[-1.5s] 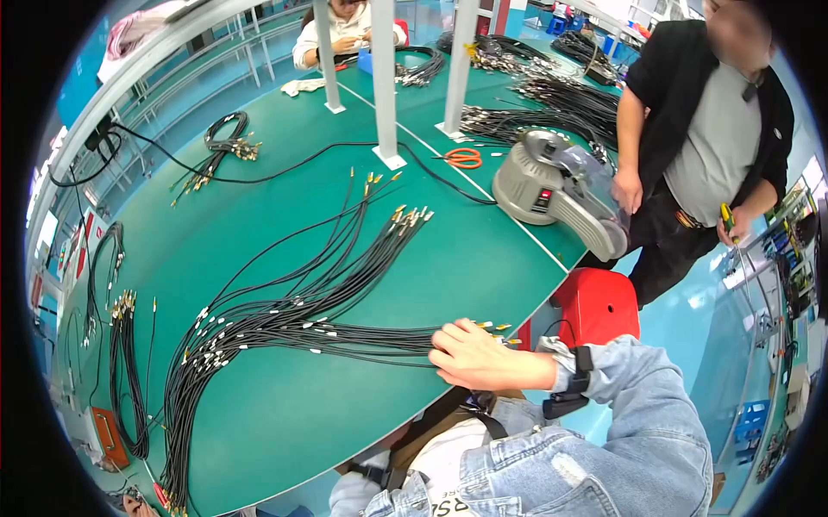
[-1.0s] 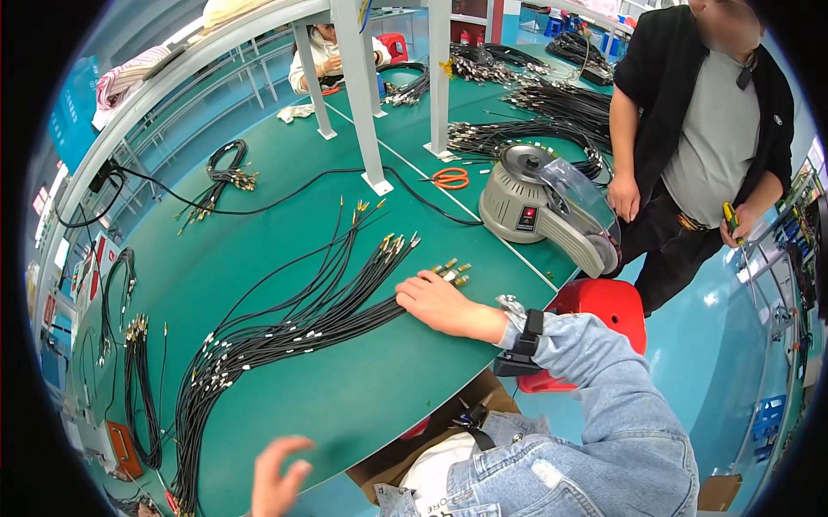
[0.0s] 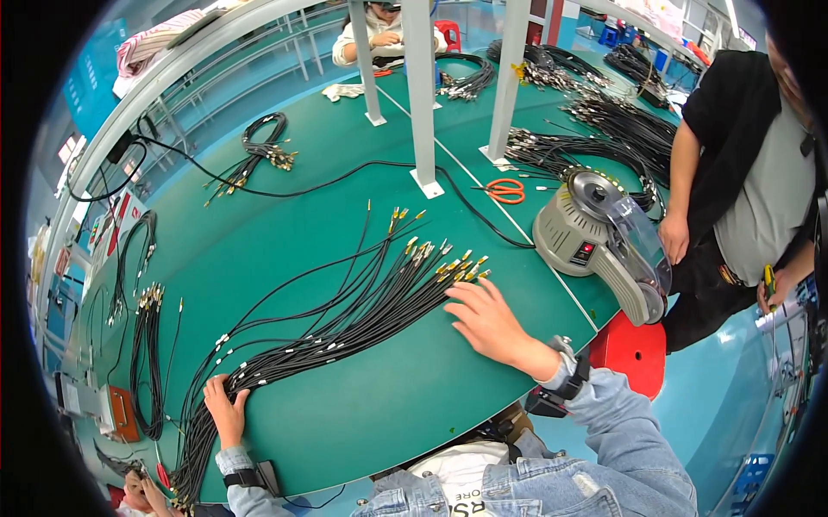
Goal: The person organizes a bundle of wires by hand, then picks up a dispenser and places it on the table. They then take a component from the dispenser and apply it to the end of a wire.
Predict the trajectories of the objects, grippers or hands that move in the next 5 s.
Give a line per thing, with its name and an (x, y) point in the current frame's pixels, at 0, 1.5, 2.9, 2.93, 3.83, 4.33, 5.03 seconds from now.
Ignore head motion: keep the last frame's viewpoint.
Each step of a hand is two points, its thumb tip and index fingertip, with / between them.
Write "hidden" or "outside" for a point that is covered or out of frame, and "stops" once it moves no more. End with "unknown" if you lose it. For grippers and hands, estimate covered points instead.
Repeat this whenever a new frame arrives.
black cable bundle with gold tips: (349, 341) (360, 344) (318, 354) (318, 354) (319, 357) (313, 356) (323, 358)
black cable bundle with silver tips: (382, 304) (392, 303) (395, 314) (394, 314) (397, 312) (391, 313) (395, 308)
left hand: (246, 394)/(224, 378) (334, 291)/(327, 273) (388, 332)/(383, 326) (388, 332)/(383, 326) (391, 319)/(384, 317) (384, 309)/(376, 299) (395, 313)/(392, 301)
right hand: (455, 325)/(448, 309) (441, 351)/(429, 333) (432, 348)/(425, 316) (430, 344)/(423, 312) (423, 337)/(422, 306) (425, 343)/(422, 311) (428, 345)/(424, 312)

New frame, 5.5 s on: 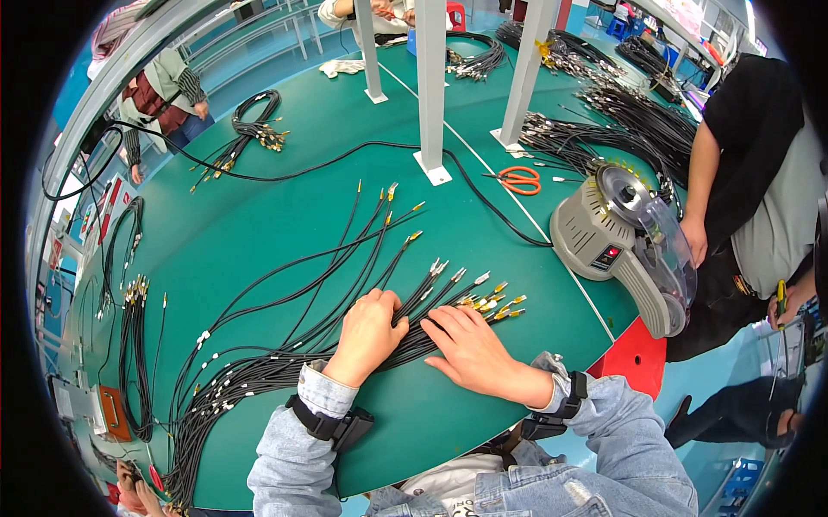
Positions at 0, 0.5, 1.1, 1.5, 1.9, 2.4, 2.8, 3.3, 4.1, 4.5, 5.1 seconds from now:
black cable bundle with gold tips: (310, 368) (305, 369) (303, 372) (303, 372) (302, 374) (306, 374) (306, 374) (306, 374) (341, 358) (328, 360) (328, 360)
black cable bundle with silver tips: (401, 313) (404, 310) (411, 311) (398, 304) (407, 315) (398, 318) (400, 323) (393, 322) (388, 428) (389, 432) (399, 399)
left hand: (403, 318)/(393, 310) (412, 320)/(395, 312) (410, 320)/(399, 312) (403, 312)/(390, 307) (420, 327)/(408, 319) (409, 326)/(396, 320) (410, 330)/(398, 327) (411, 334)/(394, 329) (427, 431)/(416, 424) (431, 435)/(421, 426) (438, 405)/(418, 389)
right hand: (431, 356)/(428, 323) (450, 359)/(447, 326) (451, 367)/(449, 331) (460, 382)/(455, 347) (459, 382)/(455, 348) (470, 375)/(461, 350) (481, 278)/(477, 275) (506, 307)/(503, 295) (432, 316)/(422, 299) (444, 227)/(439, 221) (523, 388)/(520, 380)

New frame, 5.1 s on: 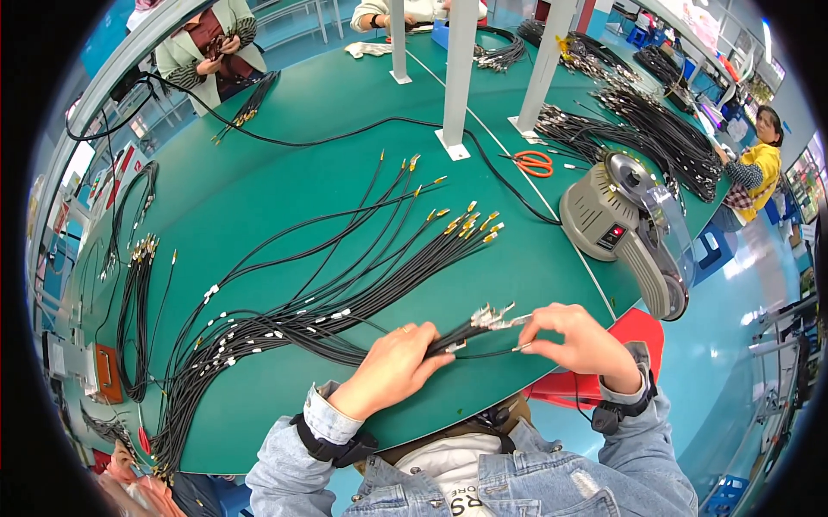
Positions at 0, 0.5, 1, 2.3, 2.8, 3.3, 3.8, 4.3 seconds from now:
black cable bundle with gold tips: (336, 315) (336, 315) (323, 303) (290, 291) (276, 297) (274, 271) stops
black cable bundle with silver tips: (408, 354) (395, 377) (384, 368) (391, 347) (369, 347) (348, 328) (338, 324) (332, 334)
left hand: (446, 364)/(427, 346) (444, 388)/(433, 376) (432, 379)/(419, 370) (404, 351)/(387, 331) (250, 332)/(218, 305) (236, 314)/(207, 295) (331, 348)/(333, 309) (322, 371)/(323, 349)
right hand: (530, 348)/(529, 340) (447, 304)/(426, 278) (391, 278)/(390, 259) (441, 341)/(430, 320) (412, 350)/(401, 334) (392, 337)/(380, 323) (416, 355)/(393, 333) (418, 349)/(396, 328)

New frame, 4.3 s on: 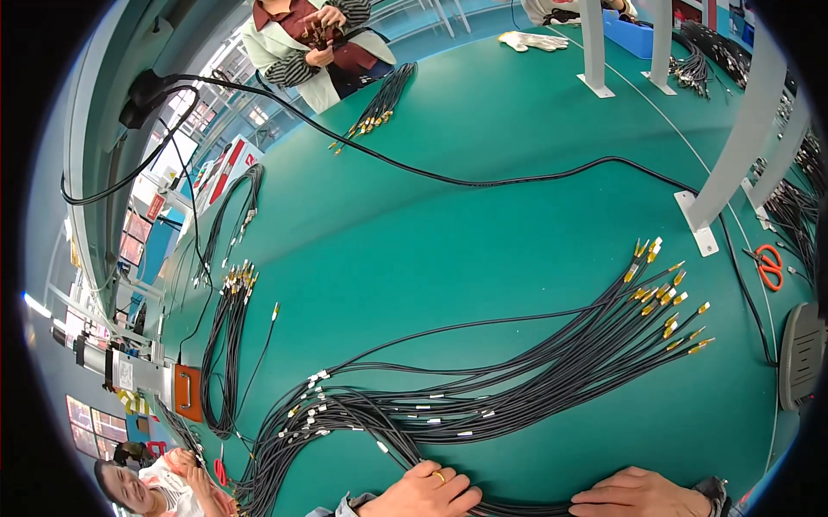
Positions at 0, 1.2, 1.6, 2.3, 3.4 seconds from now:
black cable bundle with silver tips: (498, 508) (512, 516) outside outside (529, 508)
left hand: (464, 512)/(474, 495) (501, 516)/(511, 494) outside/(511, 512) outside (572, 512)/(581, 502)
right hand: outside/(581, 510) (563, 426)/(565, 380) (622, 495)/(631, 459) (659, 513)/(666, 503) (667, 511)/(669, 502)

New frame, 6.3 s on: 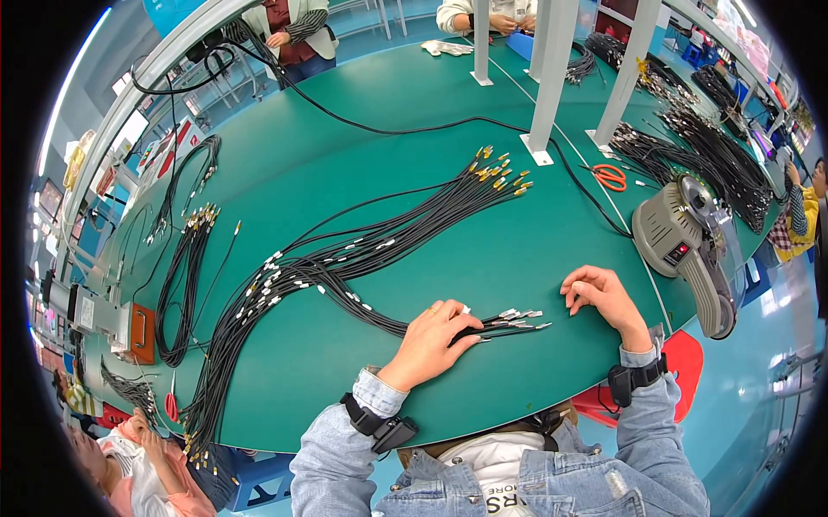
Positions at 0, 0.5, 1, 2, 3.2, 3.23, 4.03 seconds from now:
black cable bundle with silver tips: hidden (431, 333) (430, 334) (457, 338) (547, 297) stops
gray carousel tape dispenser: (682, 240) (682, 240) (682, 240) (682, 240) (663, 240) (660, 240) (626, 228)
right hand: (575, 284)/(566, 287) (575, 285)/(567, 287) (575, 285)/(567, 287) (614, 285)/(604, 285) (682, 346)/(682, 325) (675, 348)/(677, 325) (681, 222)/(672, 218)

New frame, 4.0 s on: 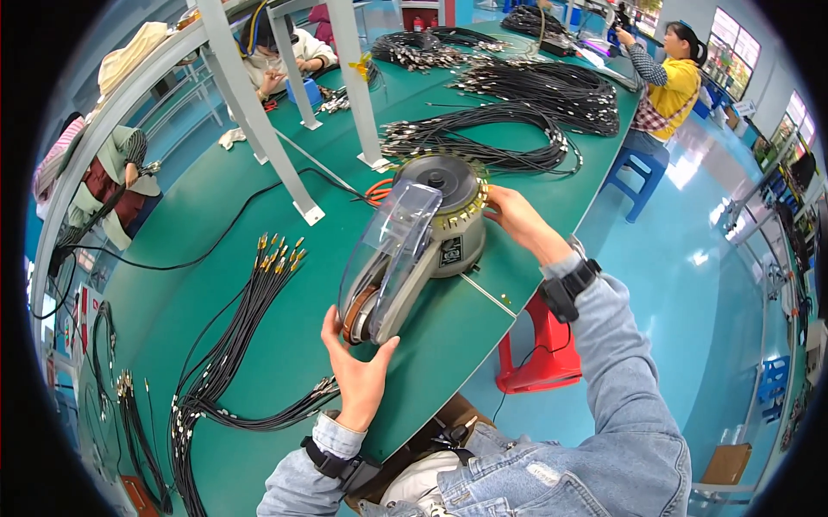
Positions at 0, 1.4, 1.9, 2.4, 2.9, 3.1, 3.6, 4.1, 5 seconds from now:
black cable bundle with silver tips: (278, 421) (278, 421) (278, 421) (278, 421) (278, 421) (278, 421) (278, 421) (281, 420) (295, 404)
gray carousel tape dispenser: (420, 233) (406, 215) (377, 215) (358, 212) stops
orange-handled scissors: (376, 193) (376, 193) (376, 193) (376, 193) (394, 185) (393, 188) (427, 193) (438, 206) (438, 206)
left hand: (395, 341)/(333, 308) (325, 191)/(329, 193) (312, 205)/(323, 210) (375, 262)/(322, 241) (365, 283)/(317, 257) (360, 307)/(321, 276) (325, 395)/(300, 357) (318, 414)/(306, 395) (312, 411)/(297, 405)
right hand: (487, 188)/(475, 189) (451, 266)/(466, 216) (409, 266)/(438, 216) (385, 274)/(416, 230) (404, 188)/(397, 184) (397, 192)/(391, 187) (443, 199)/(440, 187) (420, 282)/(421, 276) (342, 342)/(331, 335)

